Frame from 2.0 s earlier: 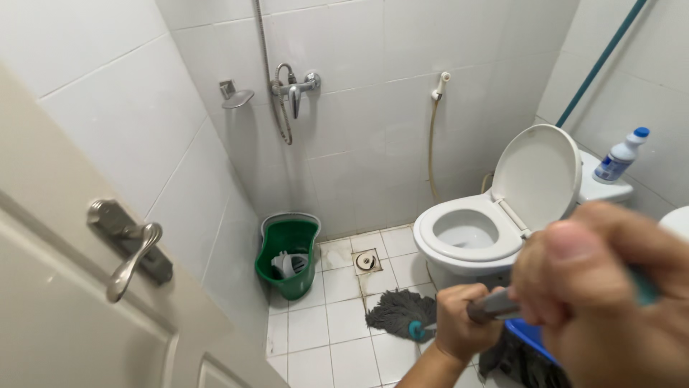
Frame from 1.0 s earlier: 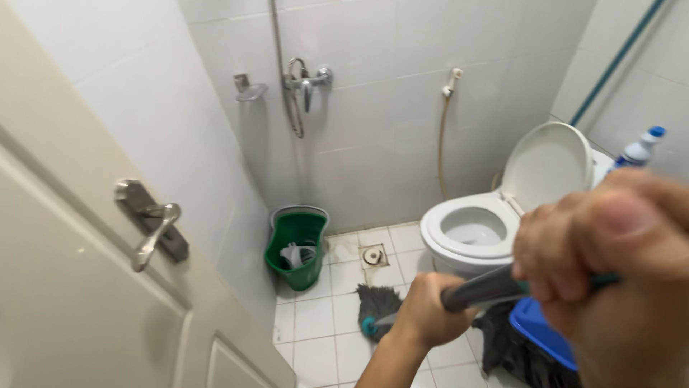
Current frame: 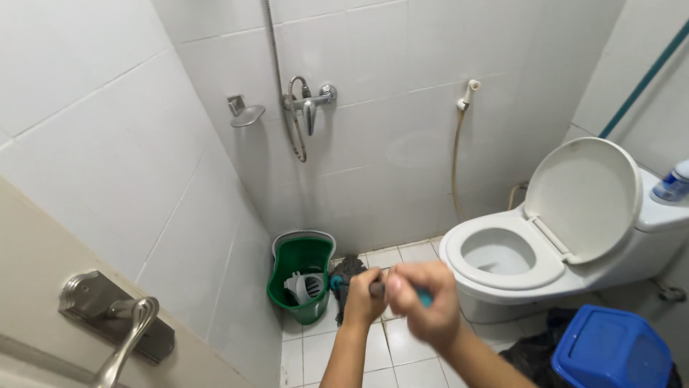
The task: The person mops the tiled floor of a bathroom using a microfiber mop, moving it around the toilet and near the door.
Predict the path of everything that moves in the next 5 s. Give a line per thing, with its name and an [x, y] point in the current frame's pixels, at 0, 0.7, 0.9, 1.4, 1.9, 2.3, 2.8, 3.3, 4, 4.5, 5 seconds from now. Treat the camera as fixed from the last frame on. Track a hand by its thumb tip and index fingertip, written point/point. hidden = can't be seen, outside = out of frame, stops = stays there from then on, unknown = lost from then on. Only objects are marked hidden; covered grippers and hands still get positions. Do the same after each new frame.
grey microfiber mop with teal-tipped handle: [340, 281] outside outside [370, 338] [354, 286] [406, 383] outside outside hidden outside outside
left hand: [390, 279]/[381, 284] [525, 376]/outside outside [429, 313]/[421, 331] [408, 281]/[399, 286] [461, 349]/[459, 350] outside outside outside outside outside
right hand: [396, 280]/[403, 306] outside outside [497, 366]/outside [421, 275]/[431, 306] outside unknown

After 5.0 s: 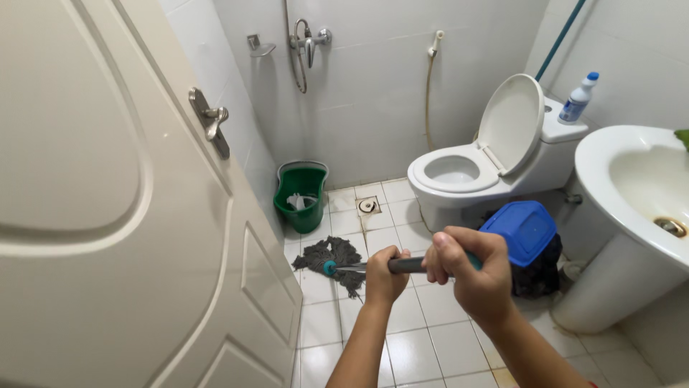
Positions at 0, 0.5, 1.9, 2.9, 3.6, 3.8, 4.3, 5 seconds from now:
grey microfiber mop with teal-tipped handle: [333, 267] [378, 378] [313, 217] [314, 185] [342, 143] [342, 130] [340, 138] [373, 182]
left hand: [408, 249]/[399, 264] [447, 294]/[437, 320] [388, 219]/[373, 236] [374, 199]/[367, 213] [393, 145]/[388, 161] [374, 135]/[372, 145] [372, 155]/[369, 157] [460, 169]/[444, 183]
right hand: [443, 235]/[442, 270] [581, 338]/[557, 385] [392, 191]/[399, 227] [379, 179]/[379, 204] [412, 74]/[409, 98] [378, 86]/[380, 106] [370, 113]/[376, 132] [510, 15]/[513, 65]

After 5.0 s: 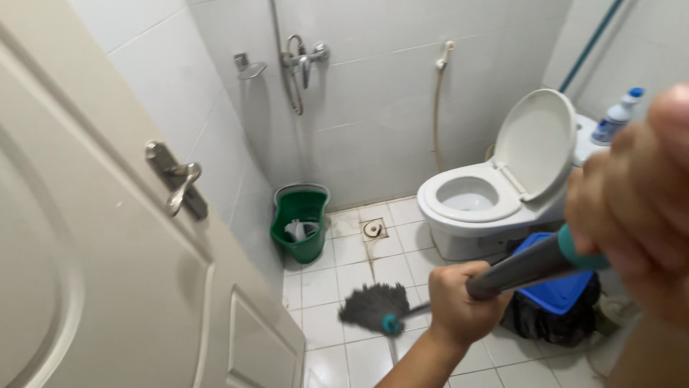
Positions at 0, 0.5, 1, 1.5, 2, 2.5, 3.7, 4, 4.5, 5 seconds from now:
grey microfiber mop with teal-tipped handle: [392, 322] [403, 227] [406, 172] [380, 212] [345, 274] [337, 207] [360, 231] [352, 218] [349, 180] [354, 176]
left hand: [517, 280]/[491, 296] [480, 221]/[456, 235] [435, 194]/[426, 209] [440, 226]/[432, 236] [425, 259]/[417, 262] [390, 205]/[380, 210] [432, 242]/[422, 239] [412, 216]/[407, 233] [401, 186]/[393, 193] [391, 197]/[388, 196]
right hand: [681, 109]/[679, 203] [480, 108]/[475, 165] [392, 159]/[395, 172] [423, 141]/[425, 186] [468, 164]/[457, 219] [393, 143]/[393, 172] [421, 168]/[438, 213] [383, 157]/[396, 207] [399, 142]/[405, 170] [385, 175]/[392, 194]

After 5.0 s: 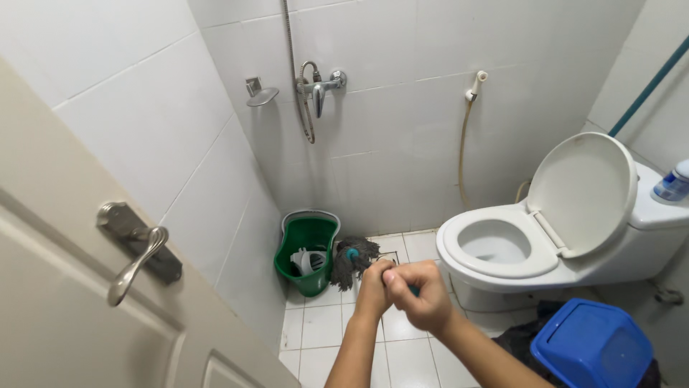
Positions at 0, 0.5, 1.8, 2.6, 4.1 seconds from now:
grey microfiber mop with teal-tipped handle: [353, 255] outside [403, 184] [396, 108] [370, 51]
left hand: [401, 276]/[397, 273] [468, 354]/[461, 349] [426, 180]/[407, 164] [419, 113]/[410, 121] [389, 59]/[387, 68]
right hand: [392, 276]/[400, 302] outside [388, 113]/[399, 138] [380, 51]/[392, 68] [353, 6]/[363, 16]

